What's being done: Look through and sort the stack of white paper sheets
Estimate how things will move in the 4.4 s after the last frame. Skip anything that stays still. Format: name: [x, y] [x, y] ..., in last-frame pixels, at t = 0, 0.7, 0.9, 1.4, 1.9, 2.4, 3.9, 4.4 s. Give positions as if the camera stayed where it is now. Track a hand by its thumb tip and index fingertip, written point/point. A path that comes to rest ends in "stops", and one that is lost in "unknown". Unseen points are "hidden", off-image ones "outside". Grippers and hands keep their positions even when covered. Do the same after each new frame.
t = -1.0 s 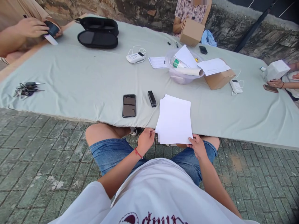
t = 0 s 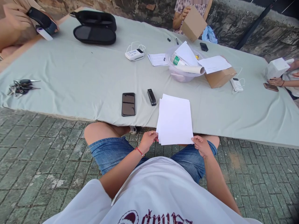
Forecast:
stack of white paper sheets: [175, 120] [173, 118] [173, 118] [173, 126] [174, 134] [178, 128] [181, 104] [171, 136]
right hand: [192, 138]/[193, 140] [189, 136]/[189, 138] [189, 138]/[190, 141] [192, 133]/[188, 134] [185, 137]/[182, 135] [187, 132]/[186, 126] [187, 110]/[184, 105] [185, 136]/[182, 135]

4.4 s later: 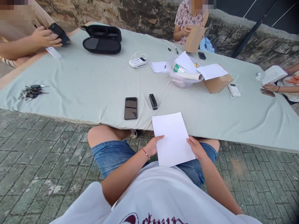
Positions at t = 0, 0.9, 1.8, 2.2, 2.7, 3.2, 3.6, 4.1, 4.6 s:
stack of white paper sheets: [172, 139] [181, 131] [175, 129] stops
left hand: [166, 137]/[168, 136] [167, 120]/[170, 119] [168, 117]/[169, 119] [167, 117]/[168, 118] [166, 116]/[168, 117] [165, 116]/[167, 117] [166, 116]/[167, 117] [166, 117]/[168, 118] [164, 114]/[166, 117]

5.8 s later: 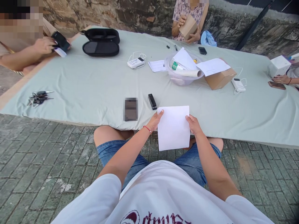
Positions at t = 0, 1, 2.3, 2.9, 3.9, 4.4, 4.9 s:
left hand: [164, 110]/[166, 111] [161, 113]/[161, 107] [158, 111]/[161, 108] [157, 110]/[161, 110] [158, 111]/[159, 112] stops
right hand: [187, 116]/[183, 117] [186, 117]/[182, 117] [185, 116]/[182, 117] [185, 116]/[182, 117] [187, 116]/[184, 118] [185, 110]/[183, 111] [186, 113]/[184, 115]

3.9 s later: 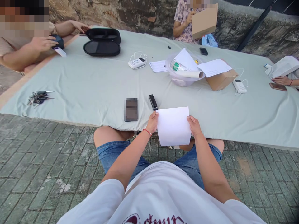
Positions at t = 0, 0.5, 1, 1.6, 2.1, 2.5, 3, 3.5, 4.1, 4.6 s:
stack of white paper sheets: [173, 126] [173, 125] [174, 126] [173, 125] [174, 129] [178, 129] [178, 131] [180, 131] [181, 135] [180, 136]
right hand: [188, 117]/[185, 119] [186, 111]/[184, 112] [187, 114]/[185, 116] [187, 125]/[184, 125] [188, 130]/[187, 132] [193, 134]/[191, 136] [193, 135]/[193, 140] [195, 136]/[194, 140] [197, 139]/[193, 140] [195, 138]/[191, 139]

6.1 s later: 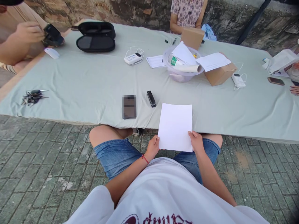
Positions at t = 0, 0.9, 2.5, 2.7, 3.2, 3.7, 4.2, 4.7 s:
stack of white paper sheets: [175, 127] [175, 127] [173, 127] [172, 128] [169, 133] stops
right hand: [188, 131]/[189, 137] [188, 131]/[190, 138] [185, 138]/[182, 137] [185, 139]/[182, 138] [184, 136]/[182, 135] [186, 132]/[184, 132] [189, 118]/[186, 120] [188, 116]/[186, 119]

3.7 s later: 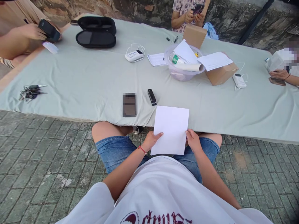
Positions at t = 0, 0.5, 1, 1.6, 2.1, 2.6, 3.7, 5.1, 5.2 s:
stack of white paper sheets: [171, 130] [171, 131] [171, 131] [170, 132] [170, 132] [169, 130] [178, 129] [176, 127] [174, 125]
left hand: [164, 133]/[163, 133] [164, 134]/[164, 133] [160, 131]/[164, 132] [162, 133]/[165, 137] [159, 131]/[160, 137] [155, 127]/[159, 132] [157, 113]/[159, 113] [157, 110]/[155, 112] [155, 109]/[153, 110]
right hand: [186, 131]/[184, 131] [189, 117]/[186, 119] [188, 115]/[186, 118] [186, 111]/[183, 109] [188, 111]/[187, 114] [182, 127]/[178, 128] [192, 135]/[188, 134] [190, 130]/[186, 129] [189, 126]/[185, 127]

